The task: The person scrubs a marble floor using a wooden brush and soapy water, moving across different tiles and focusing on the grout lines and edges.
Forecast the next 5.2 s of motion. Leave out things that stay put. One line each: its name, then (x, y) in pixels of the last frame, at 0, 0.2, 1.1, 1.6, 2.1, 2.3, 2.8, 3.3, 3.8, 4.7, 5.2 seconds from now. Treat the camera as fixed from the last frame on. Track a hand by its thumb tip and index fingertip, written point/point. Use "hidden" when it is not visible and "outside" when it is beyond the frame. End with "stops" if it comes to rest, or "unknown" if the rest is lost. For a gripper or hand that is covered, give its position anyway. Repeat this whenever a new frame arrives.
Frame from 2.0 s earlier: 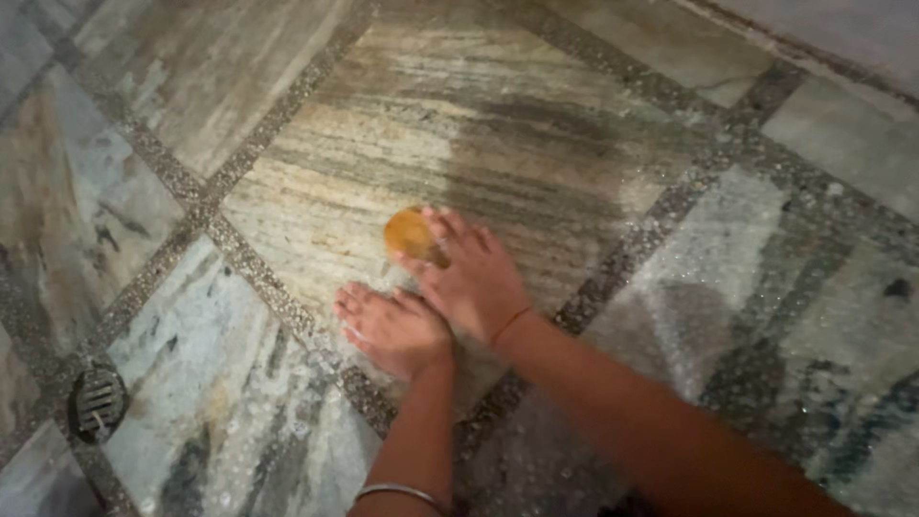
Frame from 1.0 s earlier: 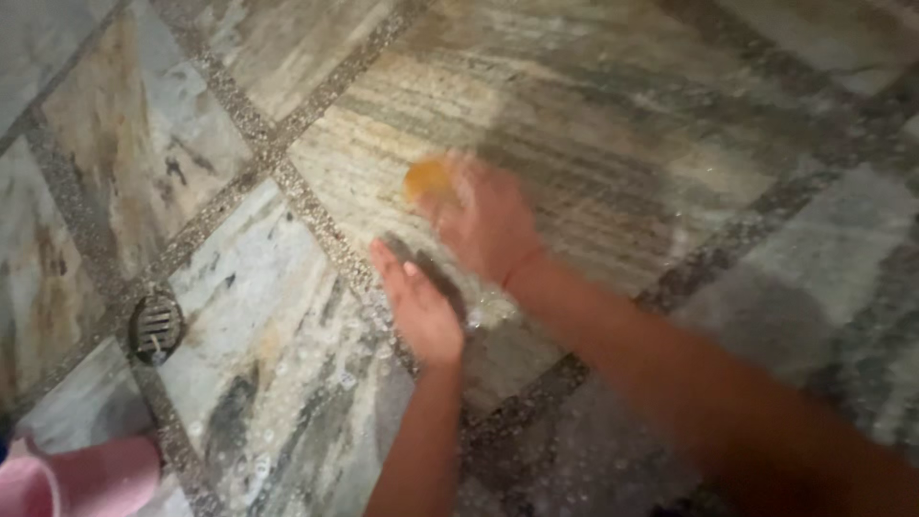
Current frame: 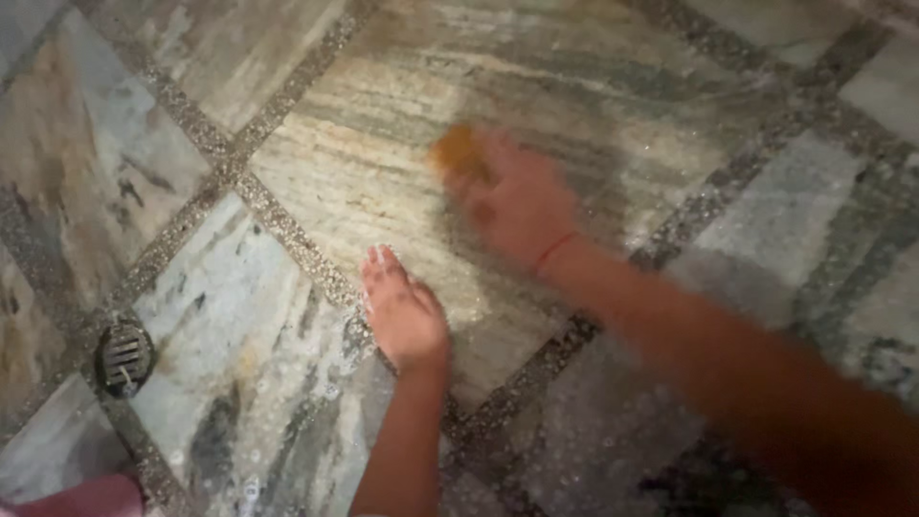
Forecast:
yellow-brown oval scrub brush: (464, 159) (387, 276) (601, 75) (335, 346) (579, 48) (513, 46) (235, 432) (371, 117) (181, 349) (178, 485) (171, 435)
left hand: (416, 280)/(382, 245) (392, 309)/(370, 281) (452, 274)/(418, 234) (329, 372)/(278, 364) (435, 359)/(412, 312) (322, 403)/(270, 382) (242, 481)/outside (317, 372)/(263, 353) outside outside (193, 493)/(151, 507)
right hand: (461, 179)/(474, 138) (391, 308)/(385, 290) (582, 113)/(572, 72) (346, 386)/(314, 369) (564, 83)/(564, 37) (489, 81)/(498, 36) (257, 468)/(224, 463) (366, 154)/(364, 114) (179, 387)/(156, 360) (217, 497)/(178, 515) (209, 455)/(144, 427)

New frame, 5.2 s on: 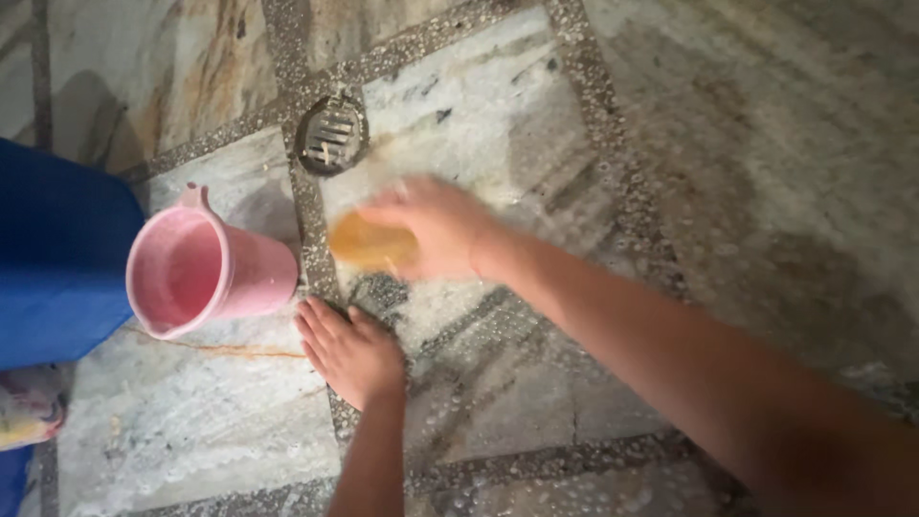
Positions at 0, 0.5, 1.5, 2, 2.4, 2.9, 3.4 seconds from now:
yellow-brown oval scrub brush: (376, 240) (417, 165) (685, 222) outside outside outside outside
left hand: (352, 307)/(307, 297) (384, 251)/(334, 230) (482, 290)/(421, 281) (668, 277)/(616, 236) (888, 318)/(866, 235) outside outside
right hand: (401, 281)/(356, 217) (432, 204)/(404, 164) (684, 255)/(680, 218) outside unknown

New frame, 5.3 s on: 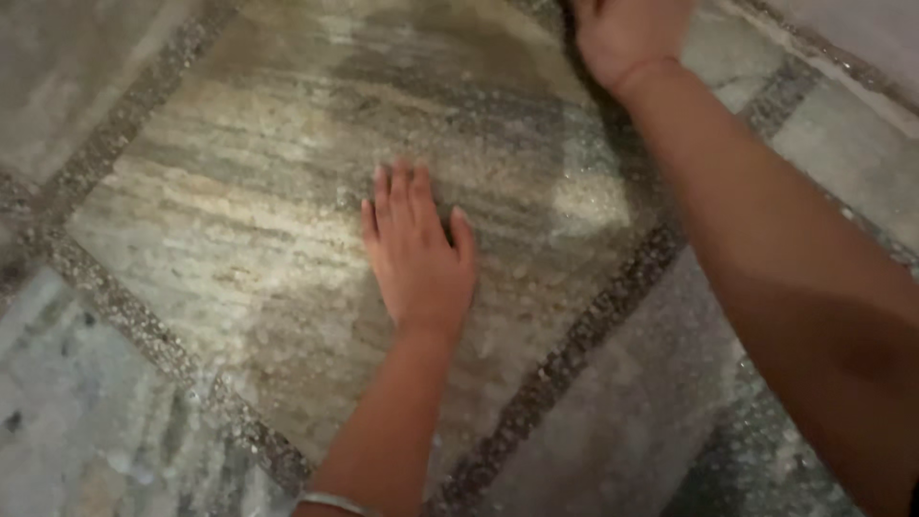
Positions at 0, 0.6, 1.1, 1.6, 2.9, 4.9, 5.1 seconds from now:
yellow-brown oval scrub brush: hidden (546, 142) outside (336, 92) (559, 176) outside outside
left hand: (453, 207)/(416, 164) (426, 203)/(366, 163) (432, 198)/(373, 166) (385, 198)/(326, 174) (371, 344)/(319, 335) (878, 375)/outside (815, 308)/(911, 277)

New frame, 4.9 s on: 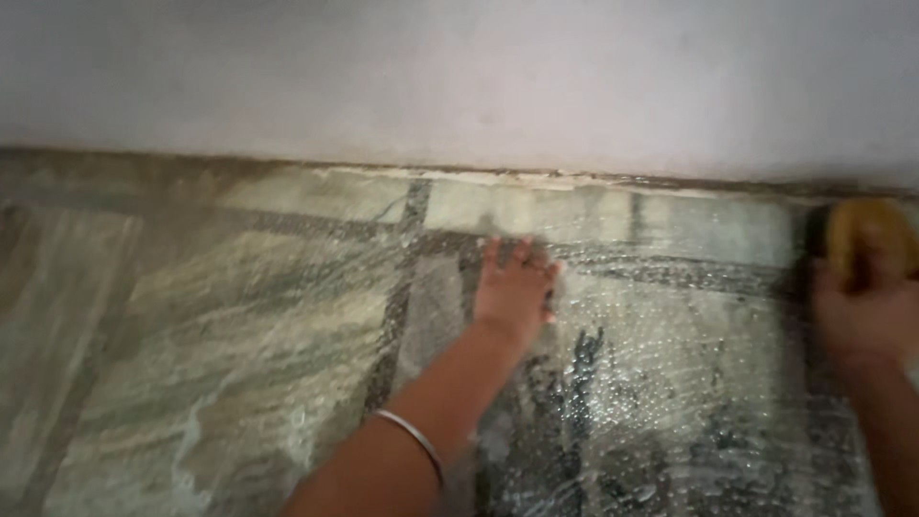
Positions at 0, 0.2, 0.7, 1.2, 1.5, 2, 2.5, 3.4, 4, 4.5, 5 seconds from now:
yellow-brown oval scrub brush: (872, 250) (703, 225) (646, 259) (665, 373) (658, 379) (636, 337) outside outside (824, 468) outside hidden
left hand: (550, 320)/(557, 262) (492, 302)/(538, 253) (443, 343)/(456, 258) (525, 334)/(520, 273) (534, 333)/(530, 276) (529, 271)/(511, 229) (643, 404)/(672, 365) outside (729, 356)/(720, 303) outside (837, 442)/(846, 386)
right hand: (821, 260)/(864, 235) (678, 233)/(703, 230) (616, 275)/(669, 252) (678, 410)/(716, 341) (650, 419)/(666, 333) (600, 360)/(652, 309) outside outside (790, 462)/(888, 452) outside unknown

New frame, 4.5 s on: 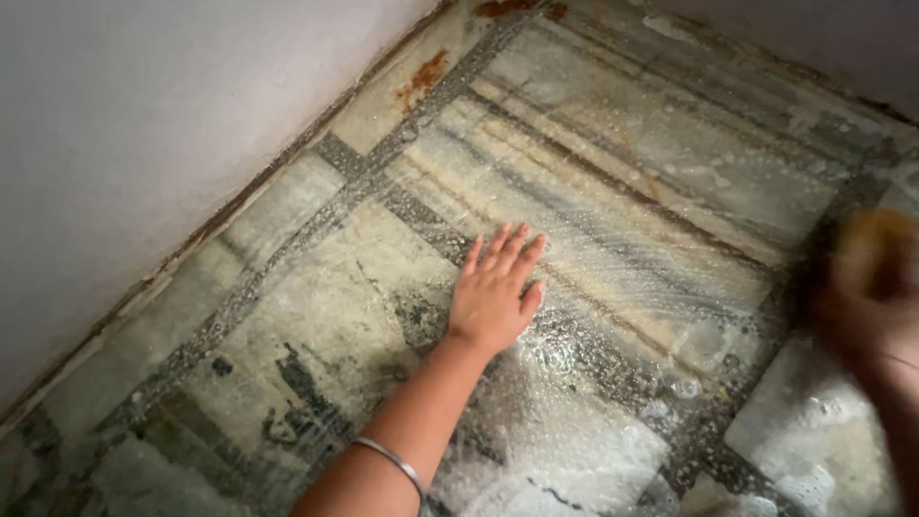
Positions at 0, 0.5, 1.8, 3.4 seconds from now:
left hand: (540, 280)/(535, 233) (445, 254)/(419, 220) (440, 235)/(417, 204) (438, 237)/(412, 211)

